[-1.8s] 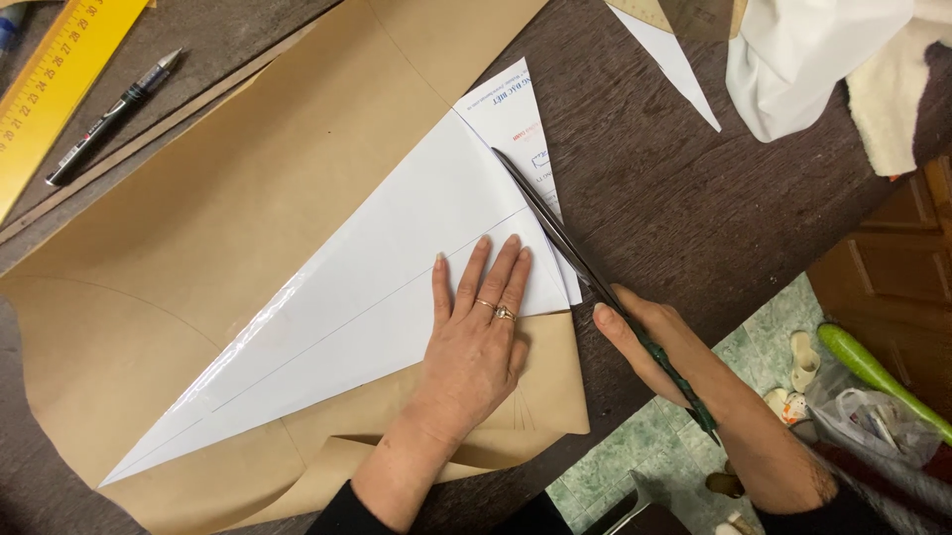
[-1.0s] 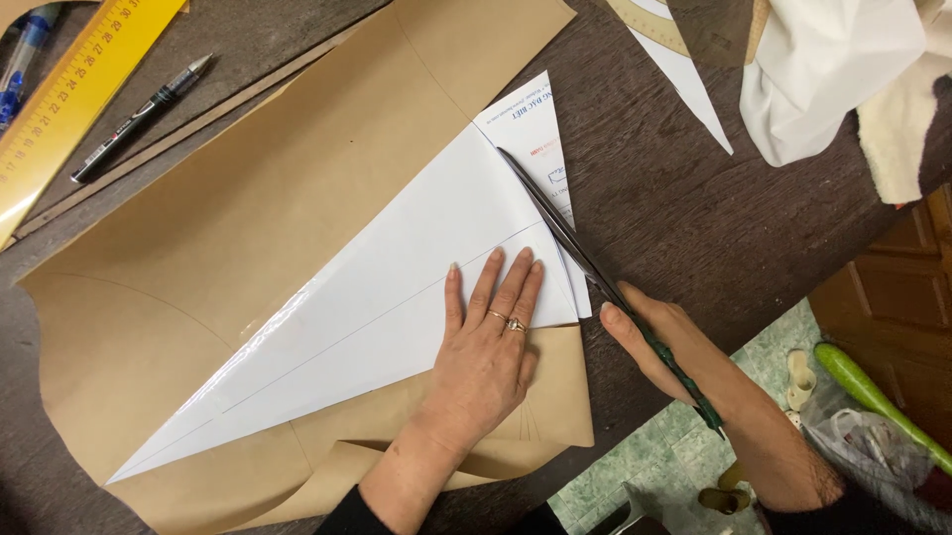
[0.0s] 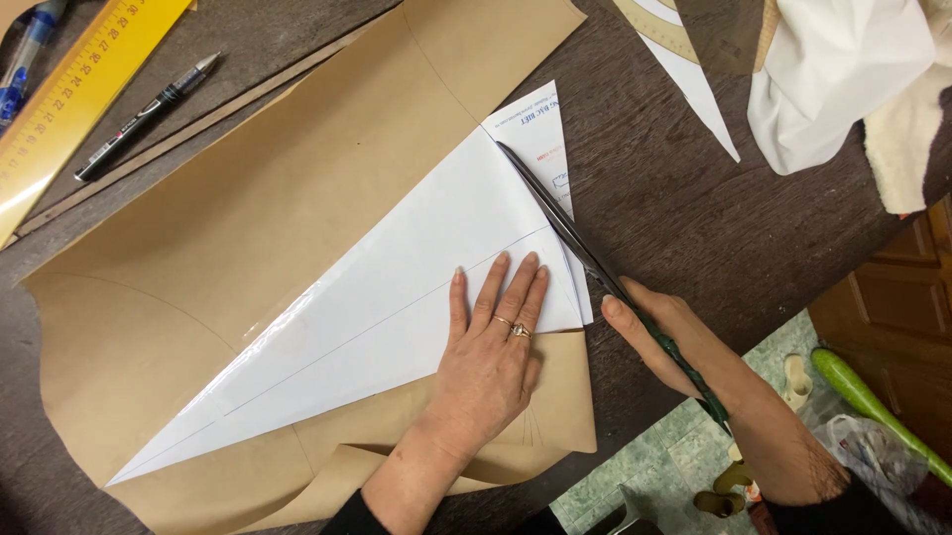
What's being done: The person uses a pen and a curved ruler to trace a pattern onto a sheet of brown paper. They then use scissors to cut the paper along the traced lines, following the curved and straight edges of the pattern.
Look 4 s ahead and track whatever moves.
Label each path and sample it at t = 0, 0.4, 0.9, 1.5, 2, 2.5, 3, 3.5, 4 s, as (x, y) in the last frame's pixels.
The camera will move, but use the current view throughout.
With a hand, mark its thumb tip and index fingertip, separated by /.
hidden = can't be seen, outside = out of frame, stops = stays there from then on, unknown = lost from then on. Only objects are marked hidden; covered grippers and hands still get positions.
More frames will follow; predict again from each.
large scissors with green handles: (611, 285) (620, 287) (609, 269) (609, 260) (636, 278) (705, 179) (709, 122) (726, 140) (643, 292)
brown paper sleeve pattern with white insert: (342, 296) (343, 298) (343, 295) (346, 292) (345, 293) (334, 301) (315, 320) (318, 313) (301, 328)
curved white printed paper offcut: (543, 153) (543, 153) (543, 153) (543, 153) (578, 183) (573, 191) stops
left hand: (527, 355)/(544, 271) (533, 352)/(545, 271) (533, 349)/(545, 269) (534, 346)/(547, 266) (536, 348)/(548, 269) (541, 343)/(551, 282) (516, 337)/(518, 288) (551, 352)/(520, 259) (543, 345)/(532, 284)
right hand: (604, 298)/(579, 299) (620, 306)/(636, 332) (607, 284)/(624, 313) (604, 275)/(593, 280) (627, 295)/(615, 305) (689, 222)/(721, 180) (720, 183)/(739, 128) (734, 189)/(731, 157) (640, 313)/(620, 311)

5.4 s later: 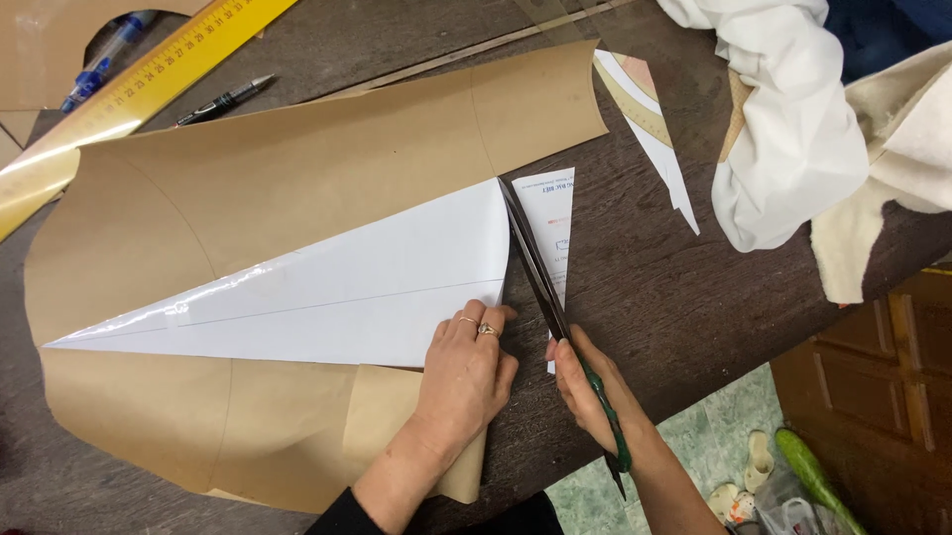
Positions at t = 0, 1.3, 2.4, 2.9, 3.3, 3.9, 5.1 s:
large scissors with green handles: (562, 330) (562, 333) (753, 196) (808, 259) stops
brown paper sleeve pattern with white insert: (290, 297) (292, 297) (310, 297) (318, 302) (316, 303) (312, 311) (311, 313)
curved white printed paper offcut: (553, 230) (553, 230) (553, 230) (553, 230) (553, 230) (553, 230) (591, 251)
left hand: (506, 356)/(512, 317) (506, 358)/(511, 317) (491, 357)/(483, 278) (489, 374)/(489, 298) (489, 374)/(493, 303) (484, 382)/(490, 311) (491, 369)/(491, 309)
right hand: (558, 343)/(544, 356) (548, 337)/(556, 330) (716, 245)/(740, 200) (558, 220)/(540, 207) (505, 195)/(495, 192) (506, 200)/(496, 197) (620, 219)/(624, 206)

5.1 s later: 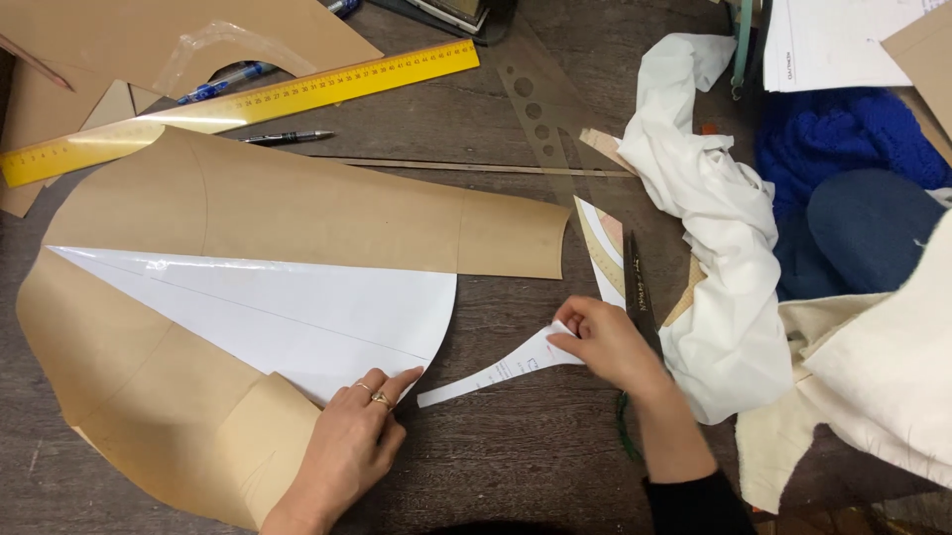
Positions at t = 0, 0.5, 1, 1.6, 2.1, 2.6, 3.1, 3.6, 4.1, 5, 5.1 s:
brown paper sleeve pattern with white insert: (263, 308) (299, 299) (310, 311) (317, 190) (367, 211) (353, 218) (357, 220) (357, 220) (353, 224) (328, 254) (324, 263)
curved white printed paper offcut: (528, 357) (723, 158) (626, 234) stops
left hand: (393, 422)/(416, 368) (413, 437)/(441, 399) (219, 456)/(149, 428) (121, 410)/(56, 400) (196, 397)/(147, 340) (364, 381)/(345, 331) (342, 388)/(312, 342) (334, 388)/(314, 347) (328, 393)/(322, 361) (274, 414)/(269, 383) (261, 423)/(258, 391)
right hand: (555, 337)/(561, 328) (623, 242)/(653, 210) (494, 266)/(491, 261) (546, 261)/(548, 258) (523, 276)/(529, 265) (470, 331)/(460, 294) (453, 367)/(441, 326) (465, 361)/(451, 331) (507, 322)/(507, 294) (485, 369)/(483, 352) (476, 382)/(474, 363)

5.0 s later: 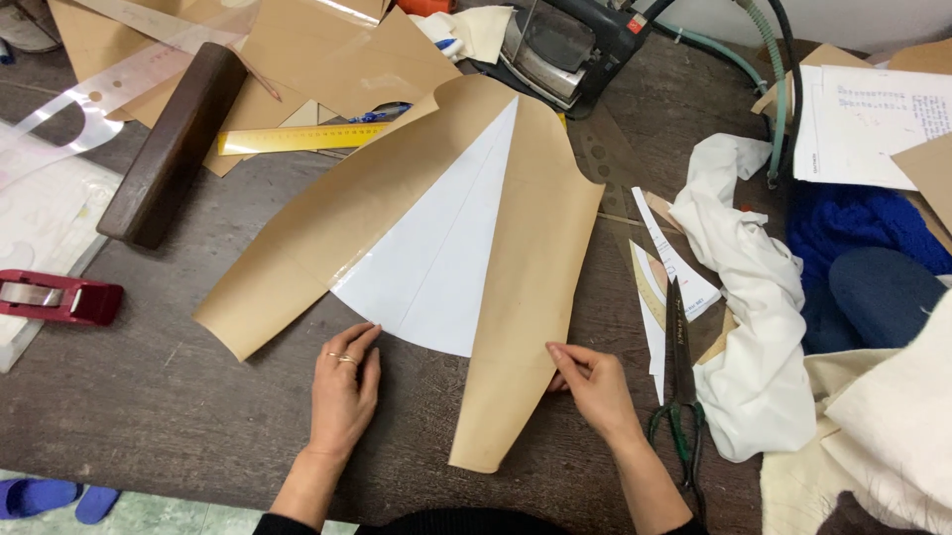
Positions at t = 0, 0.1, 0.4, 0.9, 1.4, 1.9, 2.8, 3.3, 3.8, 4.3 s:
brown paper sleeve pattern with white insert: (443, 238) (439, 243) (421, 258) (424, 254) (425, 256) (462, 298) (472, 278) (486, 277) (506, 249) (502, 246)
left hand: (375, 353)/(377, 327) (364, 357)/(367, 331) (340, 394)/(333, 364) (387, 384)/(362, 356) (424, 423)/(435, 379) (394, 427)/(368, 434) (297, 262)/(286, 240) (321, 242)/(349, 199) (405, 278)/(389, 262) (376, 203)/(365, 194)
right hand: (550, 354)/(546, 345) (542, 362)/(537, 353) (480, 430)/(467, 402) (520, 327)/(526, 302) (528, 349)/(529, 326) (549, 365)/(560, 349) (482, 352)/(474, 350) (512, 404)/(506, 402) (635, 357)/(627, 331) (573, 333)/(582, 323)

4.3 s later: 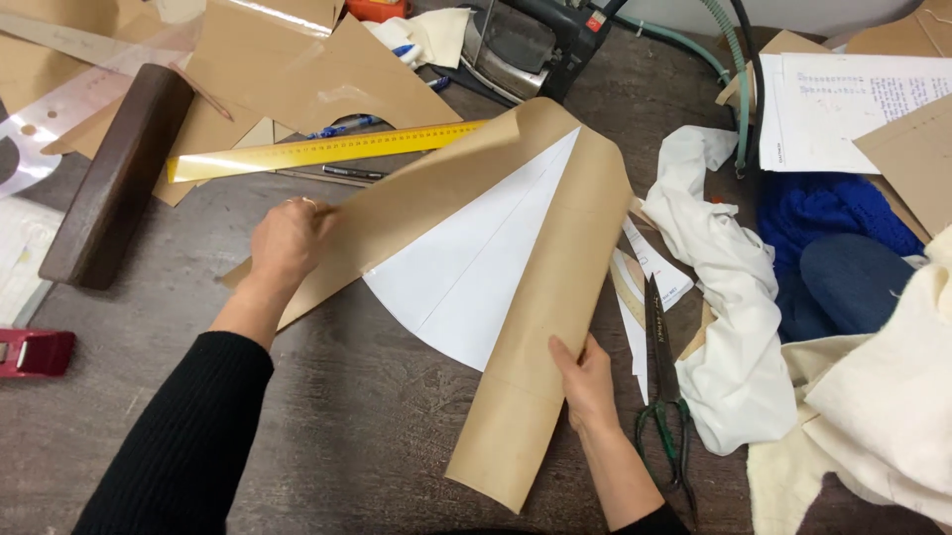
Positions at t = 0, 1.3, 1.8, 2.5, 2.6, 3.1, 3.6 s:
brown paper sleeve pattern with white insert: (476, 256) (522, 187) (535, 221) (419, 173) (439, 249) (480, 321) (471, 320)
left hand: (342, 221)/(330, 212) (334, 236)/(297, 146) (297, 164)/(319, 140) (180, 96)/(173, 71) (150, 134)/(161, 120) (394, 341)/(410, 285) (389, 383)/(406, 329)
right hand: (554, 340)/(563, 328) (657, 298)/(642, 280) (696, 277)/(681, 265) (624, 419)/(575, 383) (557, 429)/(521, 409) (510, 467)/(476, 437) (532, 458)/(493, 426)

